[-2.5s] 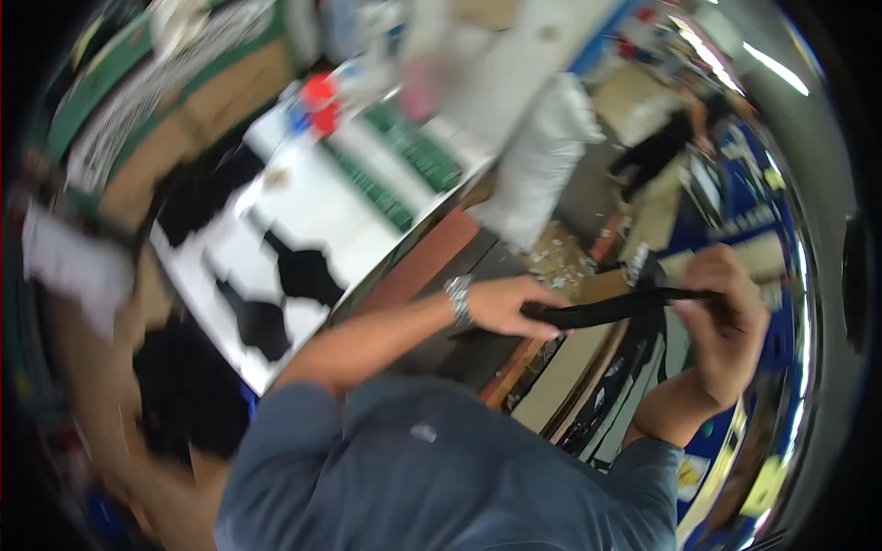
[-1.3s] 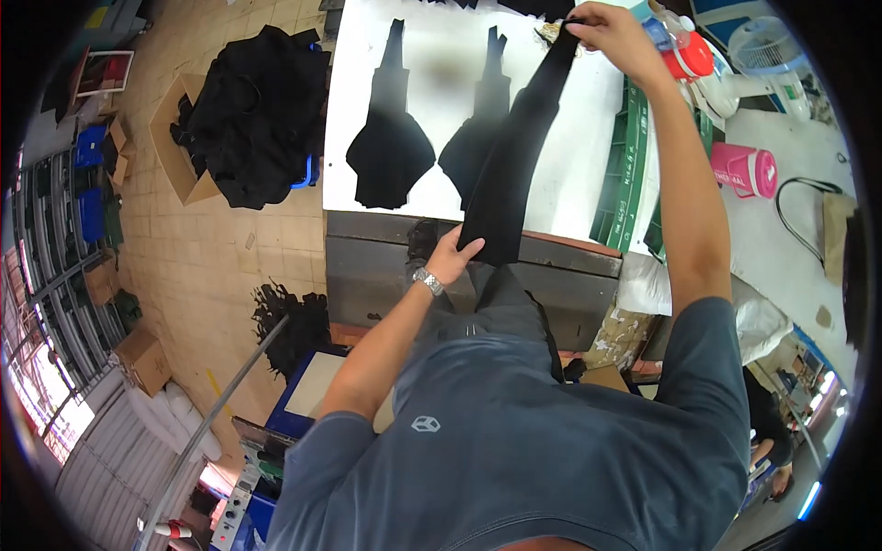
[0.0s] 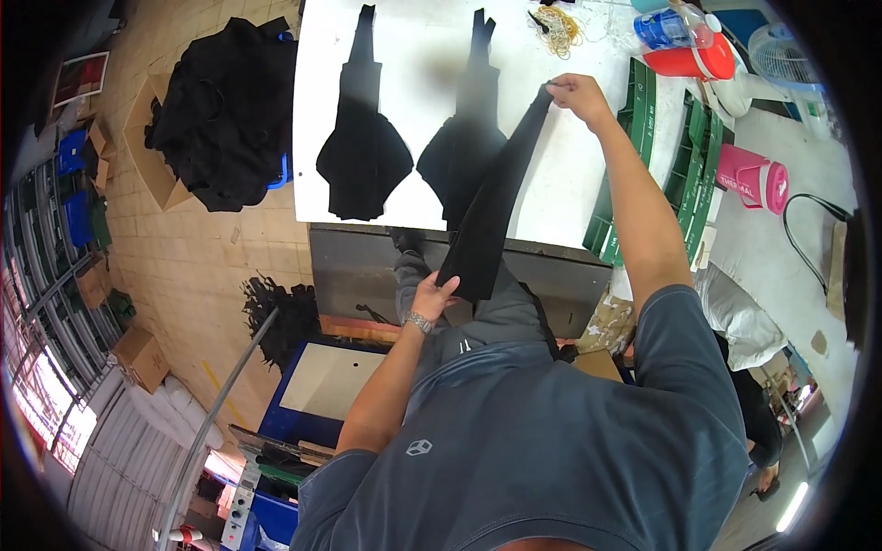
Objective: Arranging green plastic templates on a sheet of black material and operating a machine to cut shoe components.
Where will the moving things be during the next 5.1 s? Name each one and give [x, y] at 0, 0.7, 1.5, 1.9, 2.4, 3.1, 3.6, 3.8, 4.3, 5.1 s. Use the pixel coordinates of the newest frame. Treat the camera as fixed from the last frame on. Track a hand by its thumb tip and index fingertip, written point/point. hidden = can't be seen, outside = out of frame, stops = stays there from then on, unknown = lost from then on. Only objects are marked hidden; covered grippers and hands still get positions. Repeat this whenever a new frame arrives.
black cut piece: [493, 204] [481, 152] stops
green cutting template: hidden hidden hidden [329, 484] [329, 484] [321, 483] [364, 518] [406, 547] [555, 532] [644, 472]
green cutting template: hidden hidden [403, 501] [403, 501] [403, 501] [361, 483] [374, 487] [397, 501] [521, 547] [643, 490]
left hand: [457, 277]/[456, 271] [448, 259]/[447, 256] [465, 276]/[464, 271] [489, 375]/[487, 367] [477, 485]/[477, 480] [340, 480]/[334, 494] [386, 518]/[381, 528] [451, 539]/[451, 547] [519, 527]/[556, 516] [600, 486]/[625, 456]
right hand: [545, 87]/[547, 87] [486, 106]/[493, 95] [480, 451]/[485, 449] [407, 504]/[404, 504] [356, 494]/[350, 492] [392, 476]/[394, 478] [394, 476]/[394, 480] [393, 489]/[392, 489] [513, 544]/[507, 539] [642, 492]/[641, 486]

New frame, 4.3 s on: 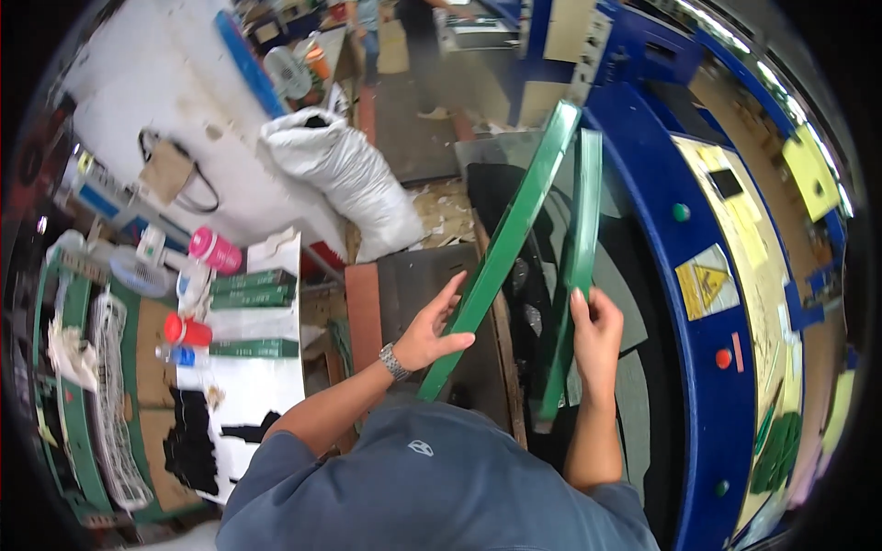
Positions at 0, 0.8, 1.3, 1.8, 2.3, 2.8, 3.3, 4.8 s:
green cutting template: [507, 241] [326, 235] [261, 255] [241, 255] [262, 252] [280, 261] [276, 271] [258, 288]
green cutting template: [577, 269] [332, 218] [267, 244] [243, 243] [259, 242] [276, 252] [272, 262] [255, 278]
green template marked T: [251, 303] [251, 303] [251, 303] [251, 303] [251, 303] [252, 305] [254, 308] [254, 322]
left hand: [472, 341]/[463, 275] [341, 295]/[337, 268] [289, 302]/[285, 284] [274, 281]/[263, 274] [257, 303]/[261, 316] [258, 298]/[266, 307] [263, 296]/[269, 300] [269, 310]/[275, 321]
right hand: [574, 291]/[570, 305] [328, 226]/[331, 229] [264, 255]/[268, 247] [245, 251]/[247, 246] [273, 245]/[273, 244] [284, 256]/[285, 256] [281, 267]/[282, 269] [252, 286]/[255, 285]

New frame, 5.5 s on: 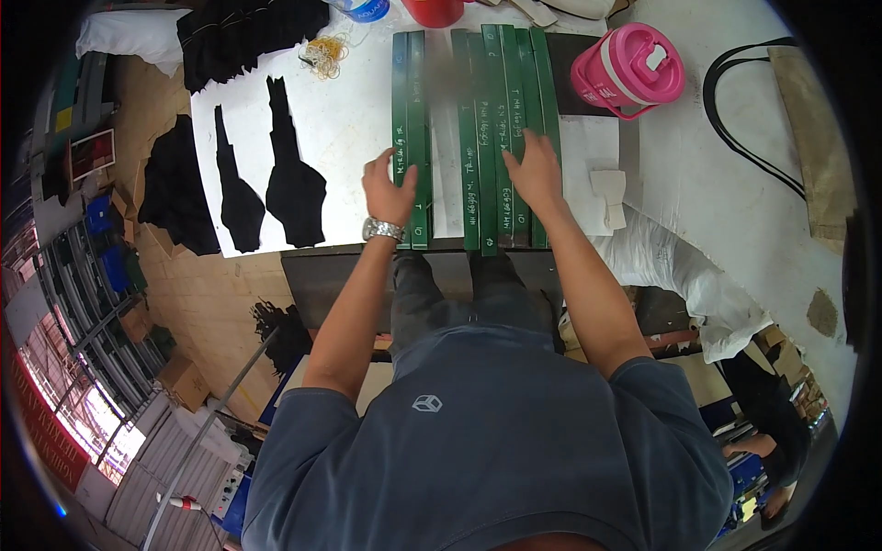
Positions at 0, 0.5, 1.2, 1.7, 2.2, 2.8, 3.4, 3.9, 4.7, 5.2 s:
pair of green templates: [411, 138] [413, 137] [374, 143] [368, 136] [368, 136] [368, 136] [368, 136] [368, 136] [368, 136] hidden
green template marked T: [467, 141] [467, 141] [467, 141] [467, 141] [470, 137] [448, 138] [416, 142] [396, 153] [491, 374] [431, 510]
green template marked P: [487, 141] [487, 141] [487, 141] [487, 141] [486, 138] [465, 139] [434, 142] [416, 151] [506, 387] [432, 514]
pair of green templates: [510, 131] [510, 131] [510, 131] [510, 131] [514, 129] [493, 130] [465, 140] stops
left hand: [412, 167]/[391, 147] [423, 166]/[421, 161] [384, 168]/[385, 166] [445, 155]/[431, 138] [492, 143]/[493, 141] [473, 151]/[474, 147] [440, 151]/[444, 151] [426, 161]/[431, 157] [492, 396]/[507, 381] [418, 508]/[427, 504]
right hand: [508, 153]/[526, 130] [506, 147]/[526, 138] [508, 149]/[532, 139] [506, 148]/[530, 139] [501, 149]/[525, 136] [481, 167]/[505, 143] [461, 176]/[480, 162] [461, 179]/[478, 161] [459, 417]/[496, 417] [395, 502]/[403, 518]

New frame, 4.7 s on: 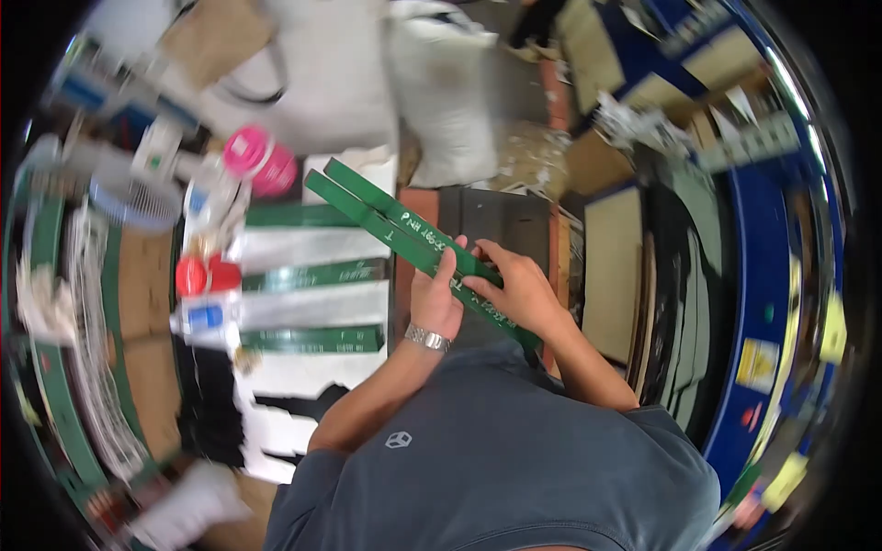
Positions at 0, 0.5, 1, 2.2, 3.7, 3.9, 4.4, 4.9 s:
green template marked T: [413, 252] [662, 331] [663, 357] [659, 369] stops
green template marked P: [430, 238] [670, 329] [664, 363] [664, 375] stops
black material sheet: [682, 296] [682, 296] [682, 296] [682, 296] [694, 363] [692, 370] [687, 376] [676, 378]
left hand: [449, 252]/[448, 238] [669, 351]/[668, 339] [665, 369]/[661, 366] [712, 332]/[706, 328] [697, 271]/[691, 257] [691, 268]/[683, 252] [674, 240]/[671, 223] [661, 229]/[660, 214]
right hand: [472, 285]/[478, 247] [652, 380]/[682, 372] [658, 394]/[670, 384] [664, 398]/[658, 402] [631, 494]/[624, 494] [628, 496]/[620, 498] [612, 495]/[602, 500] [599, 498]/[588, 502]

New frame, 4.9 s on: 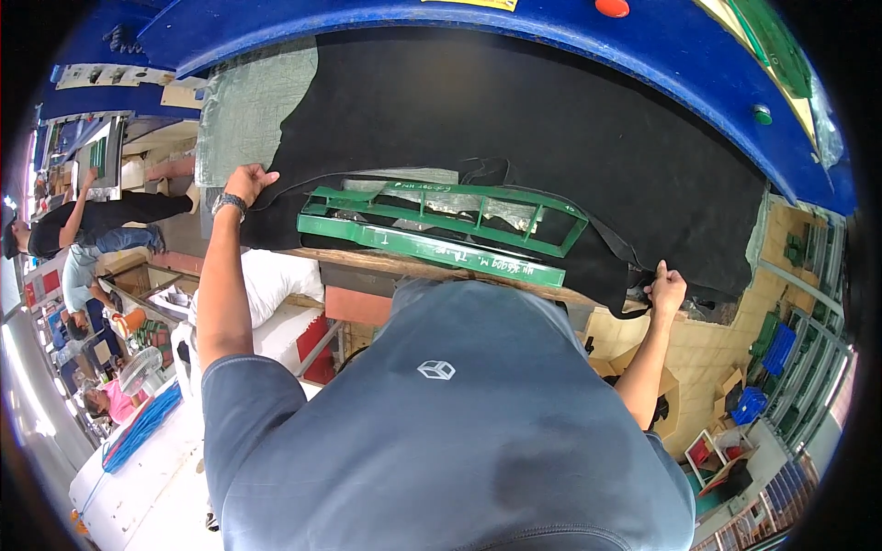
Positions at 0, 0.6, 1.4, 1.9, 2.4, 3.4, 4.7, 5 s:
green template marked P: [448, 207] [433, 204] [542, 124] [547, 129] [539, 142] [483, 140] [637, 294] [633, 265]
black material sheet: [489, 138] [490, 149] [480, 158] [480, 158] [480, 158] [463, 153] [480, 160] [480, 160]
left hand: [277, 175]/[260, 184] [328, 152]/[319, 137] [319, 159]/[316, 151] [493, 239]/[489, 218] [448, 194]/[444, 181] [288, 156]/[274, 159] [679, 516]/[691, 516] [618, 429]/[650, 418]
right hand: [662, 259]/[657, 279] [516, 204]/[521, 188] [641, 155]/[635, 140] [603, 174]/[600, 150] [552, 235]/[552, 226] [518, 167]/[514, 119] [671, 195]/[642, 199] [632, 168]/[619, 161]

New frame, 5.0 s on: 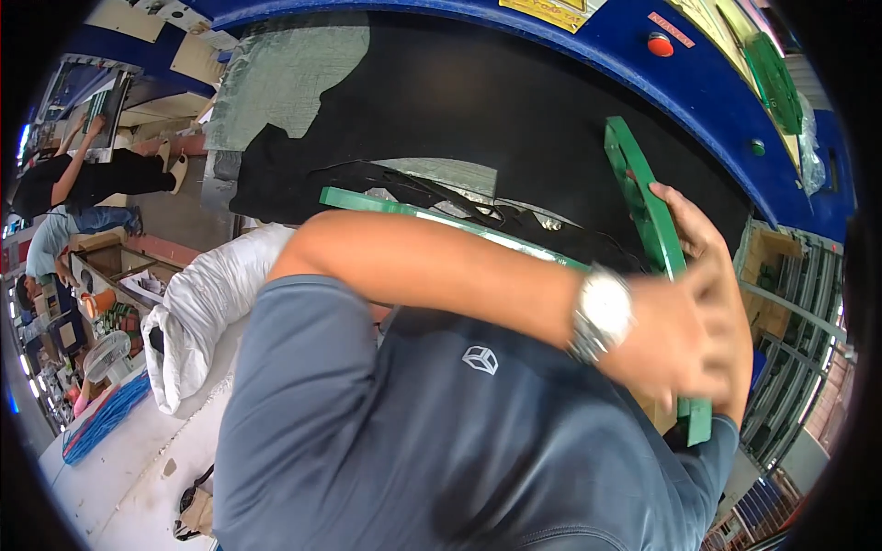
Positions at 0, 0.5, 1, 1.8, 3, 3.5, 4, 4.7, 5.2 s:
green template marked T: [455, 223] [455, 223] [455, 223] [455, 223] [467, 240] [551, 185] [509, 116] [510, 108] [497, 119]
green template marked P: [661, 255] [498, 143] [466, 137] [488, 158] [488, 142] stops
left hand: [675, 386]/[703, 367] [370, 153]/[364, 120] [374, 160]/[358, 131] [361, 158]/[345, 145] [485, 244]/[482, 223] [482, 205]/[472, 198] [474, 129]/[469, 135] [327, 79]/[324, 71] [373, 96]/[369, 90]
right hand: [652, 178]/[637, 173] [518, 164]/[478, 135] [507, 153]/[500, 103] [602, 217]/[606, 199] [624, 203]/[632, 185] [661, 186]/[664, 177] [563, 165]/[547, 148] [584, 162]/[594, 109] [563, 161]/[572, 114]

